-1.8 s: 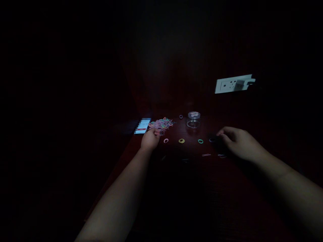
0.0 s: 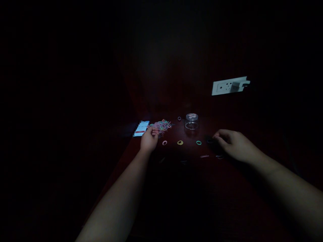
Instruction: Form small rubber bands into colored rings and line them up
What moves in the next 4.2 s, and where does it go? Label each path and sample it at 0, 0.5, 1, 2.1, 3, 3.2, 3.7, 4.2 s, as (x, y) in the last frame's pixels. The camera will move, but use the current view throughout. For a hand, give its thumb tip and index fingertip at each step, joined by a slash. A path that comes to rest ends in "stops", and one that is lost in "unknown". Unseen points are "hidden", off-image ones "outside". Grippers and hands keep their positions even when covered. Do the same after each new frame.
left hand: (157, 133)/(158, 131) (158, 134)/(159, 132) (161, 133)/(161, 131) (194, 150)/(198, 148) (196, 153)/(199, 146) stops
right hand: (215, 138)/(214, 141) (215, 138)/(214, 142) (215, 138)/(214, 142) (202, 151)/(200, 152) (202, 152)/(201, 155) (203, 152)/(202, 155) stops

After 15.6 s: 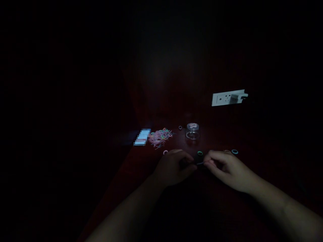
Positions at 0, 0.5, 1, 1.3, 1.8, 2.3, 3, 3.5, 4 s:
pale purple rubber band: (200, 163) (199, 165) (199, 163) (202, 162) (224, 164) (221, 166) stops
left hand: (195, 166)/(193, 161) (195, 167)/(195, 165) (194, 163)/(195, 161) (192, 163)/(193, 165) (192, 164)/(194, 166) (192, 165)/(193, 166) (193, 164)/(192, 166) (156, 146)/(154, 149) (155, 149)/(154, 149)
right hand: (205, 162)/(210, 169) (203, 164)/(208, 172) (203, 164)/(206, 169) (208, 160)/(211, 165) (228, 165)/(230, 170) (228, 168)/(224, 166) (225, 169)/(226, 171) (223, 169)/(226, 172) (224, 158)/(227, 163)

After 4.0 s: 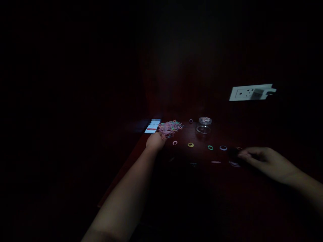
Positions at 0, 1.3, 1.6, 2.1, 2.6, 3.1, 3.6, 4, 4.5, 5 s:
green rubber band: hidden (201, 146) (206, 151) (207, 154) stops
left hand: (165, 138)/(164, 139) (196, 145)/(195, 147) (202, 150)/(201, 152) (204, 151)/(203, 153) (204, 152)/(205, 154) (210, 157)/(209, 154) (208, 158)/(208, 155) (204, 156)/(206, 155) stops
right hand: (237, 154)/(239, 159) (203, 153)/(201, 147) (208, 154)/(207, 155) (209, 156)/(209, 158) (211, 158)/(212, 161) (210, 158)/(215, 162) (209, 157)/(213, 163) (210, 156)/(210, 160) stops

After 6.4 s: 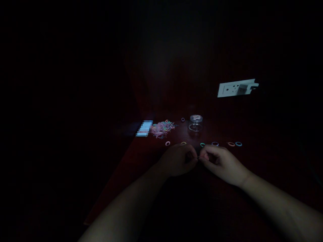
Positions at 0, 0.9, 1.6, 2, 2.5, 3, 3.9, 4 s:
green rubber band: (198, 159) (198, 158) (197, 157) (171, 157) (164, 160) hidden hidden hidden
left hand: (196, 160)/(195, 159) (195, 161)/(195, 160) (193, 159)/(194, 158) (166, 157)/(169, 157) (160, 162)/(162, 162) unknown

